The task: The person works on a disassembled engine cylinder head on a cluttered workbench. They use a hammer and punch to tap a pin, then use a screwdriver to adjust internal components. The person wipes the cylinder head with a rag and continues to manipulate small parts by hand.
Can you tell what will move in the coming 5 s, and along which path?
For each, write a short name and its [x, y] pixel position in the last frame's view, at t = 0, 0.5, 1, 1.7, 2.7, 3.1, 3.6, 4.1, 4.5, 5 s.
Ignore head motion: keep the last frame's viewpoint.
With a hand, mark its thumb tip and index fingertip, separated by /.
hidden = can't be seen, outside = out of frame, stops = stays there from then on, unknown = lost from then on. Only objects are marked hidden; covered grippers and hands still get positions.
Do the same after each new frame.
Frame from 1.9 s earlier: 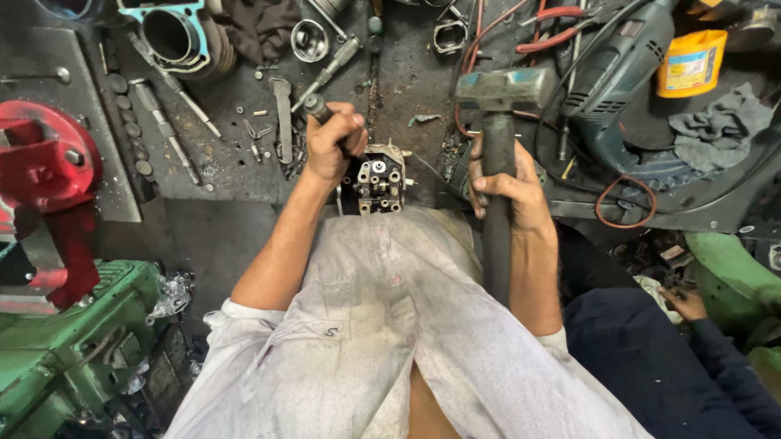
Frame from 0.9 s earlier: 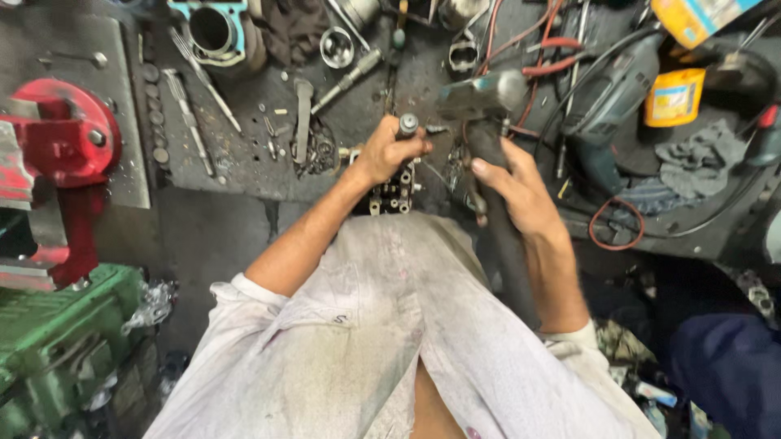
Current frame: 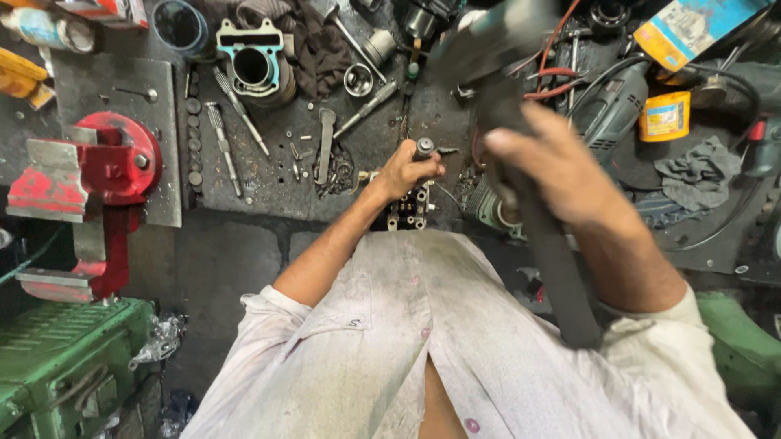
sledge hammer with grey handle: [527, 171] [512, 201] [526, 175] [552, 154] stops
steel punch: [423, 150] [422, 148] [360, 111] [349, 55] stops
engine cylinder head: [408, 205] [408, 205] [408, 205] [408, 205] [424, 196] [431, 214] [419, 228] [396, 204] [388, 193] [388, 191]
left hand: [435, 167]/[426, 175] [439, 167]/[424, 173] [368, 65]/[370, 66] [349, 143]/[349, 133] [426, 240]/[393, 188] [439, 261]/[403, 232] [433, 260]/[400, 238] [397, 231]/[364, 217] [348, 181]/[340, 179] [205, 119]/[171, 118]
right hand: [499, 141]/[495, 146] [463, 166]/[465, 177] [506, 144]/[505, 144] [545, 153]/[567, 128] [440, 224]/[464, 179] [445, 253]/[453, 204] [442, 260]/[442, 220] [414, 227]/[432, 198] [409, 194]/[427, 172] [428, 186]/[436, 168]

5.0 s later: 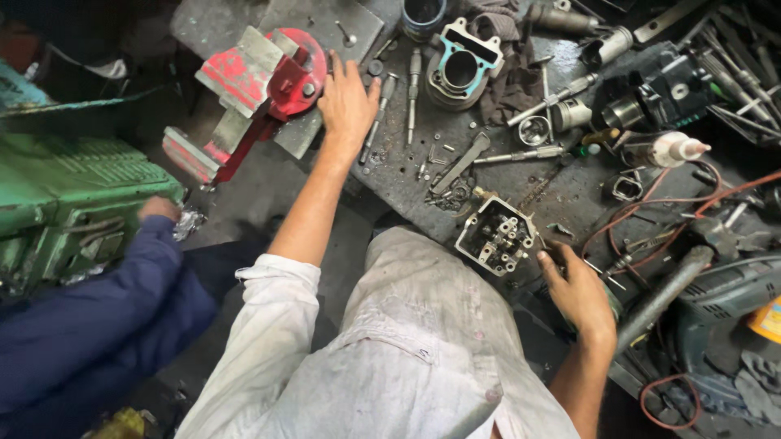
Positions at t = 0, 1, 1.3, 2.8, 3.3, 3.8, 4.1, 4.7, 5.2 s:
black finned cylinder block: [659, 88] [659, 88] [659, 88] [659, 88] [659, 88] [659, 88] [657, 126] [773, 274] outside
left hand: [377, 84]/[351, 67] [345, 75]/[345, 65] [347, 81]/[349, 70] [489, 197]/[490, 185] [500, 172]/[517, 155] [693, 120]/[693, 24] [684, 121]/[713, 24] [639, 272]/[745, 278] [609, 383]/outside
right hand: [540, 256]/[552, 242] [529, 291]/[538, 276] [525, 299]/[536, 280] [554, 244]/[567, 234] [534, 250]/[540, 244] [540, 318]/[547, 306] [582, 360]/[593, 350] [604, 353]/[618, 341] outside

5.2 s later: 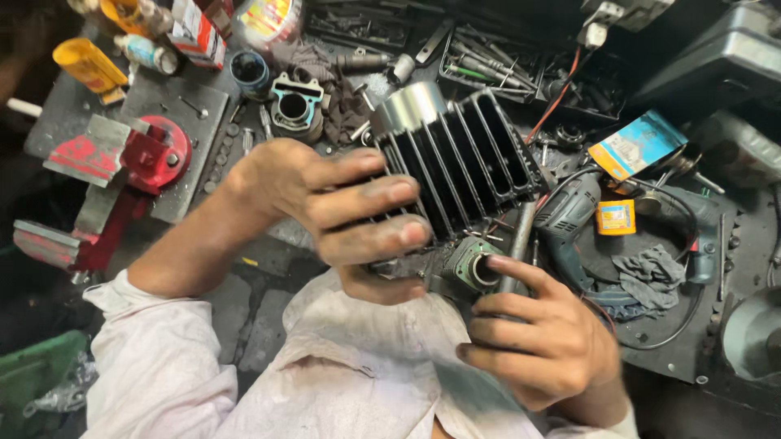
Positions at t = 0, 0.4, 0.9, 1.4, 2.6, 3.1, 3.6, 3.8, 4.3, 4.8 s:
black finned cylinder block: [451, 165] [425, 92] [379, 101] [351, 94] [283, 153] [329, 175] [354, 164] [371, 185] [358, 112] outside
left hand: [393, 225]/[410, 278] [361, 208]/[360, 223] [284, 137]/[290, 180] [288, 175]/[251, 192] [308, 213]/[228, 213] [314, 200]/[221, 199] [319, 190]/[218, 185] [315, 197]/[209, 194] [329, 161]/[201, 128] outside
right hand: [487, 357]/[466, 345] [461, 385]/[465, 360] [409, 329]/[405, 296] [437, 414]/[442, 394] [500, 295]/[483, 281] [525, 274]/[513, 262] [527, 294]/[517, 285] [526, 304]/[518, 295] [513, 315]/[509, 303] [490, 330]/[489, 319]

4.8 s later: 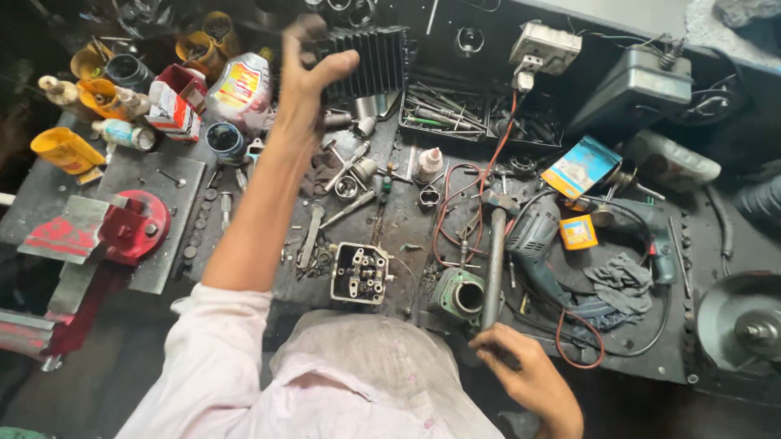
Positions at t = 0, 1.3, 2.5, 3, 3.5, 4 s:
black finned cylinder block: [360, 67] [403, 152] stops
left hand: [350, 65]/[319, 22] [330, 225]/[321, 224] [297, 273]/[292, 257] [305, 287]/[301, 273] [326, 291]/[321, 277] [291, 277]/[288, 263]
right hand: [479, 355]/[477, 344] [454, 348]/[446, 343] [375, 254]/[375, 249] [407, 246]/[408, 238] [383, 258]/[370, 253] [381, 256]/[369, 251]

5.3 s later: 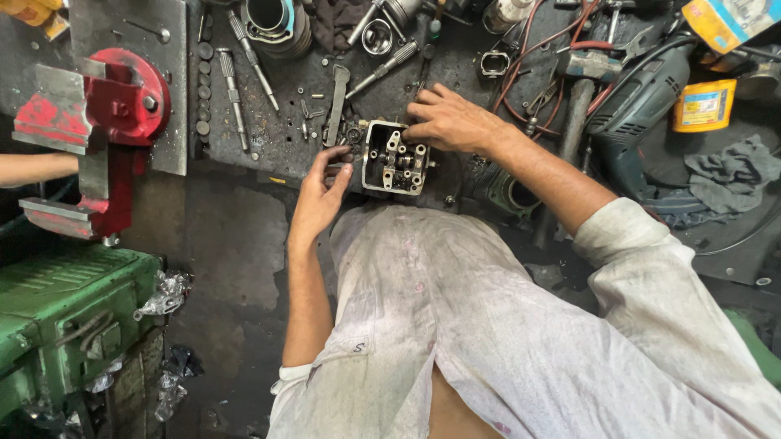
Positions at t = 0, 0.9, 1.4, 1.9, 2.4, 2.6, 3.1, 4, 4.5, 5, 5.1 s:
left hand: [349, 167]/[347, 149] [351, 152]/[352, 134] [350, 135]/[350, 116] [331, 151]/[330, 133] [349, 141]/[350, 123] [349, 140]/[350, 122] [346, 141]/[347, 123] [338, 138]/[339, 120] [321, 155]/[322, 139] [309, 175]/[307, 159] [310, 179]/[309, 164]
right hand: [419, 142]/[403, 136] [422, 139]/[414, 127] [424, 138]/[405, 131] [421, 135]/[407, 123] [412, 143]/[405, 130] [412, 143]/[407, 127] [419, 147]/[408, 134] [428, 147]/[406, 140] [433, 144]/[416, 138] [434, 144]/[419, 135] [432, 142]/[422, 134]

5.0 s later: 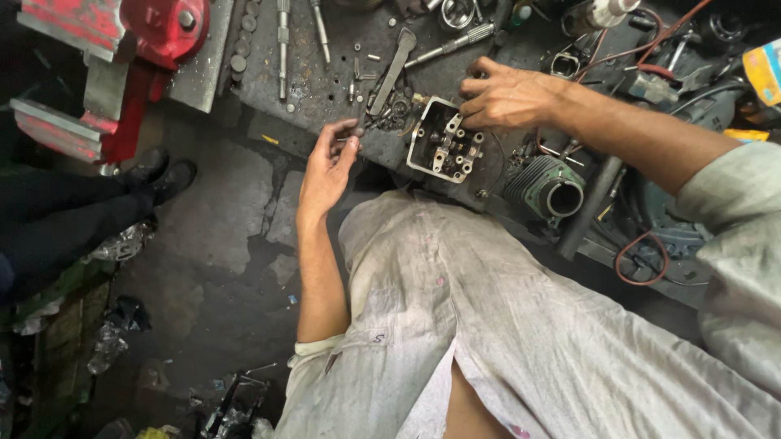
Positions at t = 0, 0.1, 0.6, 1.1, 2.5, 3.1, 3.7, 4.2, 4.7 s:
engine cylinder head: [445, 140] [445, 140] [447, 141] [451, 142] [479, 142] stops
green-handled screwdriver: [521, 16] [521, 16] [521, 16] [521, 16] [723, 65] [694, 223] [643, 225] [644, 256] [596, 263]
metal pliers: [595, 112] [595, 112] [595, 112] [595, 112] [595, 112] [595, 112] [595, 112] [594, 91] [583, 110]
left hand: [356, 140]/[355, 122] [356, 145]/[356, 128] [440, 183]/[416, 122] [440, 175]/[418, 116] [428, 160]/[419, 136] [593, 91]/[594, 75] [560, 142]/[571, 132] [601, 110]/[606, 101] [560, 114]/[561, 105]
right hand: [488, 134]/[474, 123] [486, 132]/[476, 122] [488, 130]/[477, 124] [481, 132]/[463, 127] outside [733, 230]/[696, 219] [675, 225]/[639, 218] [677, 270]/[637, 256] [602, 247]/[615, 248]

